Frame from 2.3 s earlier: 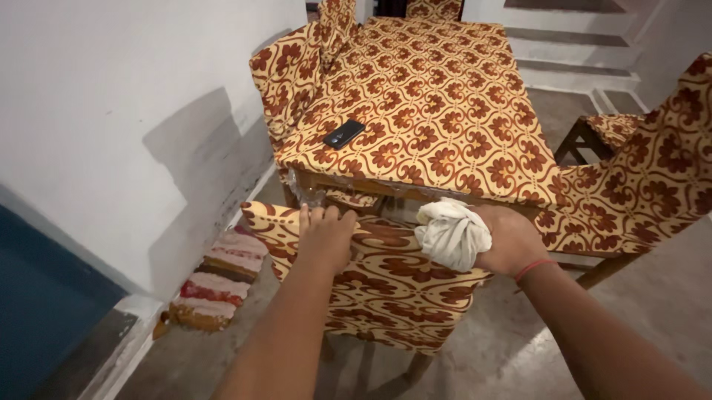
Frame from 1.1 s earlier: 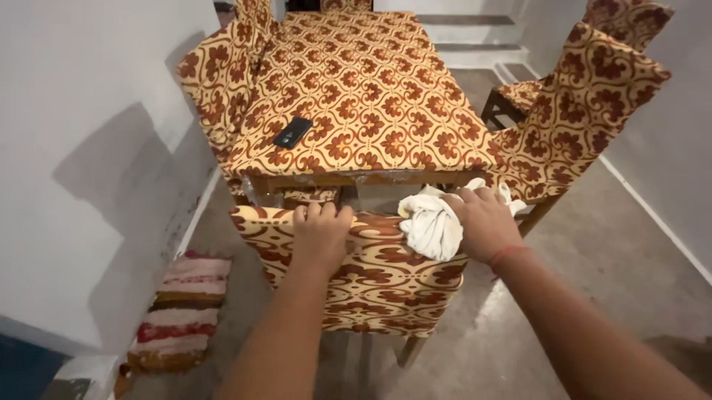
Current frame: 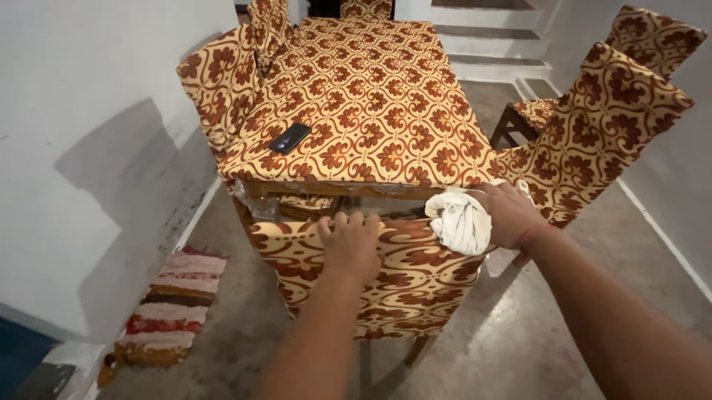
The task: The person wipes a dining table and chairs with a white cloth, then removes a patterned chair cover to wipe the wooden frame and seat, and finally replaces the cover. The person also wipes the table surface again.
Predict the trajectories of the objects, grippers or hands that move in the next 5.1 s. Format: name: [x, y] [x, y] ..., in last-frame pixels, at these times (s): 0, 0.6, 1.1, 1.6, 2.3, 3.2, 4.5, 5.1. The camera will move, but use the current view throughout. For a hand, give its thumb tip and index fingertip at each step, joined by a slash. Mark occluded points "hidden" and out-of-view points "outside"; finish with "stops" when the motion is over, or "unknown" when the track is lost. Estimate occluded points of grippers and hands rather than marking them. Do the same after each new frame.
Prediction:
white cloth: [461, 221] [437, 221] [422, 218] [324, 223] [371, 216] [357, 240] [279, 84] [319, 106]
chair with patterned cover: [378, 278] [376, 274] [371, 271] [416, 274] [411, 291] [404, 306] [373, 202] [373, 202]
left hand: [370, 254]/[372, 223] [313, 255]/[307, 219] [312, 248]/[309, 206] [312, 234]/[317, 218] [334, 245]/[339, 225] [310, 295]/[313, 269] [264, 97]/[268, 95] [305, 108]/[305, 105]
right hand: [469, 230]/[461, 200] [445, 246]/[435, 197] [438, 245]/[433, 198] [330, 234]/[327, 210] [354, 224]/[379, 209] [326, 244]/[348, 236] [266, 85]/[277, 80] [311, 105]/[322, 99]

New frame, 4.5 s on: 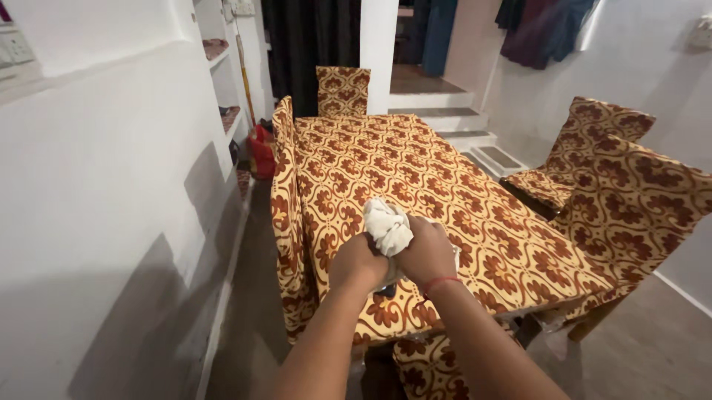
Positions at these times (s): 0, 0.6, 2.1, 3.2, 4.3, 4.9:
white cloth: [387, 229] [397, 229] [423, 233] [411, 243] [342, 266] [406, 238]
black smartphone: [386, 290] [386, 290] [367, 216] [463, 206] stops
left hand: [386, 254]/[379, 247] [396, 240]/[383, 233] [384, 225]/[354, 241] [383, 257]/[385, 249] [365, 231]/[358, 233] [355, 228]/[348, 229]
right hand: [390, 240]/[397, 228] [400, 234]/[408, 223] [383, 228]/[382, 228] [392, 258]/[412, 230] [348, 276]/[347, 254] [396, 268]/[413, 243]

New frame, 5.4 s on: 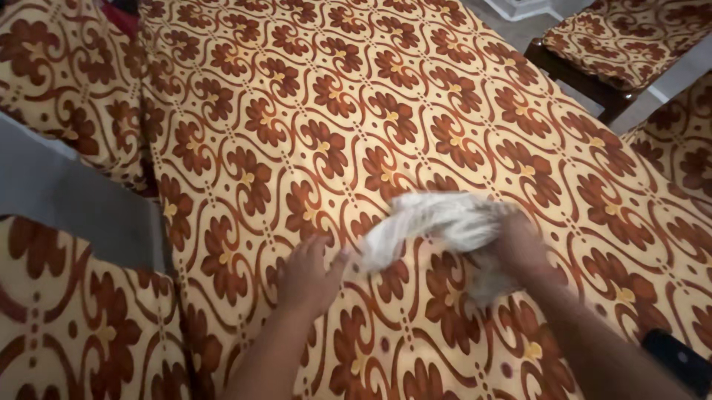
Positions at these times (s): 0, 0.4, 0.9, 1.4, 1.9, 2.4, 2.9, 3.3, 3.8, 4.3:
white cloth: [447, 222] [442, 196] [305, 312] [264, 275] [207, 290] [225, 277] [251, 272] [282, 256] [290, 250] [270, 280]
chair with patterned cover: [89, 322] [89, 322] [170, 358] [164, 346] [89, 320] [126, 298] [144, 321] [158, 303] [169, 312] [137, 340]
left hand: [348, 248]/[325, 237] [367, 271]/[336, 256] [241, 275]/[222, 251] [239, 257]/[178, 221] [169, 258]/[108, 233] [179, 249]/[121, 225] [185, 249]/[127, 219] [221, 265]/[131, 237] [223, 259]/[142, 230] [216, 268]/[146, 235]
right hand: [473, 245]/[478, 213] [428, 253]/[437, 244] [302, 350]/[283, 299] [261, 316]/[269, 287] [194, 317]/[200, 299] [215, 305]/[211, 291] [243, 292]/[248, 281] [268, 289]/[271, 268] [280, 276]/[283, 264] [266, 294]/[269, 272]

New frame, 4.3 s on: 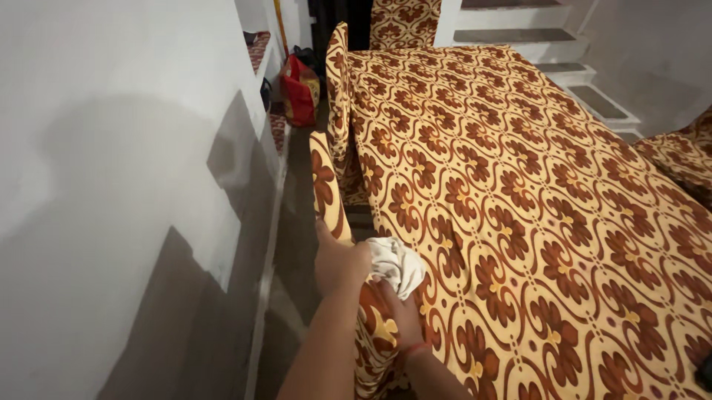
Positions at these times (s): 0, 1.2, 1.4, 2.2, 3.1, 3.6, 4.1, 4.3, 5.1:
white cloth: [394, 264] [383, 272] [374, 274] [346, 274] [347, 275] [274, 288] [263, 294] [264, 296] [233, 232]
chair with patterned cover: [350, 261] [342, 271] [332, 273] [307, 282] [306, 290] [257, 315] [239, 339] [237, 341] [208, 294]
left hand: [363, 245]/[315, 217] [345, 242]/[312, 208] [338, 246]/[306, 210] [309, 253]/[272, 223] [301, 256]/[259, 219] [245, 270]/[207, 226] [227, 278]/[178, 245] [224, 285]/[174, 257] [196, 238]/[173, 210]
right hand: [385, 278]/[381, 267] [360, 284]/[357, 276] [352, 290]/[351, 278] [330, 292]/[328, 279] [332, 290]/[330, 277] [249, 306]/[247, 298] [241, 309]/[235, 303] [242, 311]/[236, 304] [224, 231]/[222, 227]

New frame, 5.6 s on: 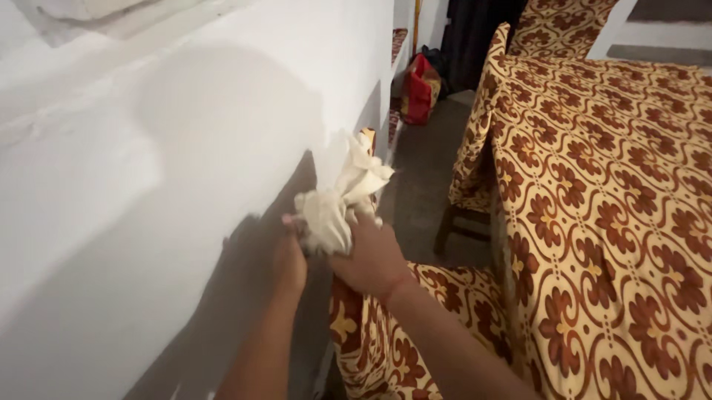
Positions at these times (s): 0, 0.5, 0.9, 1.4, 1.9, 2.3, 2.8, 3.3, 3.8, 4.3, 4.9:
white cloth: [339, 203] [413, 271] [341, 248] [361, 194] [394, 263] [371, 204] [378, 231] [380, 311] [358, 255] [345, 309] [292, 169]
chair with patterned cover: [367, 311] [367, 316] [379, 266] [361, 251] [362, 235] [359, 238] [365, 251] [375, 269] [374, 275] [356, 243] [342, 251]
left hand: [291, 219]/[306, 223] [364, 235]/[338, 212] [322, 190]/[321, 191] [339, 191]/[325, 168] [341, 195]/[330, 163] [336, 194]/[332, 165] [334, 191]/[327, 164] [336, 265]/[322, 210] [333, 246]/[320, 210] [298, 211]/[293, 166] [256, 205]/[258, 178]
right hand: [326, 254]/[342, 216] [417, 292]/[412, 280] [334, 283]/[341, 265] [354, 216]/[361, 208] [365, 247]/[371, 243] [360, 210]/[360, 210] [375, 245]/[384, 230] [380, 298]/[384, 279] [341, 269]/[339, 259] [344, 323]/[363, 317] [270, 196]/[305, 181]

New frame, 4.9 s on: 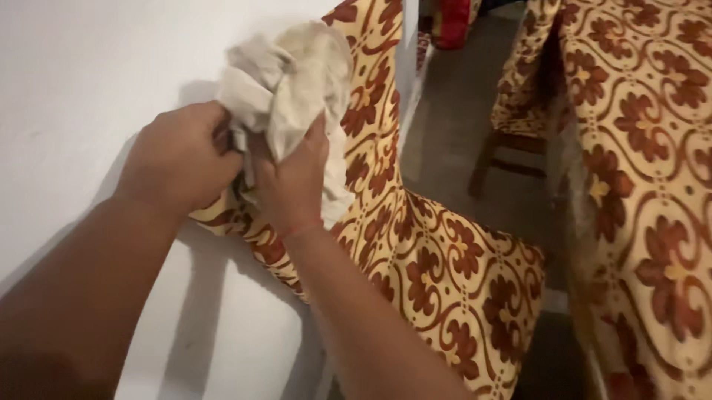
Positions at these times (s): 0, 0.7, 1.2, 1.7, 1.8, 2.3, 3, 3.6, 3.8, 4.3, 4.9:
white cloth: [289, 94] [428, 327] [423, 263] [423, 170] [462, 147] [458, 140] [480, 158] [477, 203] [425, 230] [498, 159] [497, 138]
chair with patterned cover: [373, 217] [360, 213] [377, 140] stops
left hand: [237, 154]/[236, 111] [253, 144]/[243, 85] [328, 139]/[341, 91] [407, 222]/[375, 171] [407, 225]/[372, 180] [432, 210]/[411, 181] [451, 221]/[420, 182] [433, 230]/[421, 195] [405, 210]/[401, 193] [413, 207]/[387, 181] [406, 186]/[375, 170]
right hand: [258, 139]/[311, 113] [439, 325]/[443, 295] [421, 269]/[432, 233] [459, 183]/[450, 158] [486, 167]/[488, 144] [490, 157]/[499, 137] [505, 190]/[524, 167] [485, 235]/[506, 205] [425, 266]/[431, 239] [505, 183]/[532, 162] [481, 158]/[487, 125]

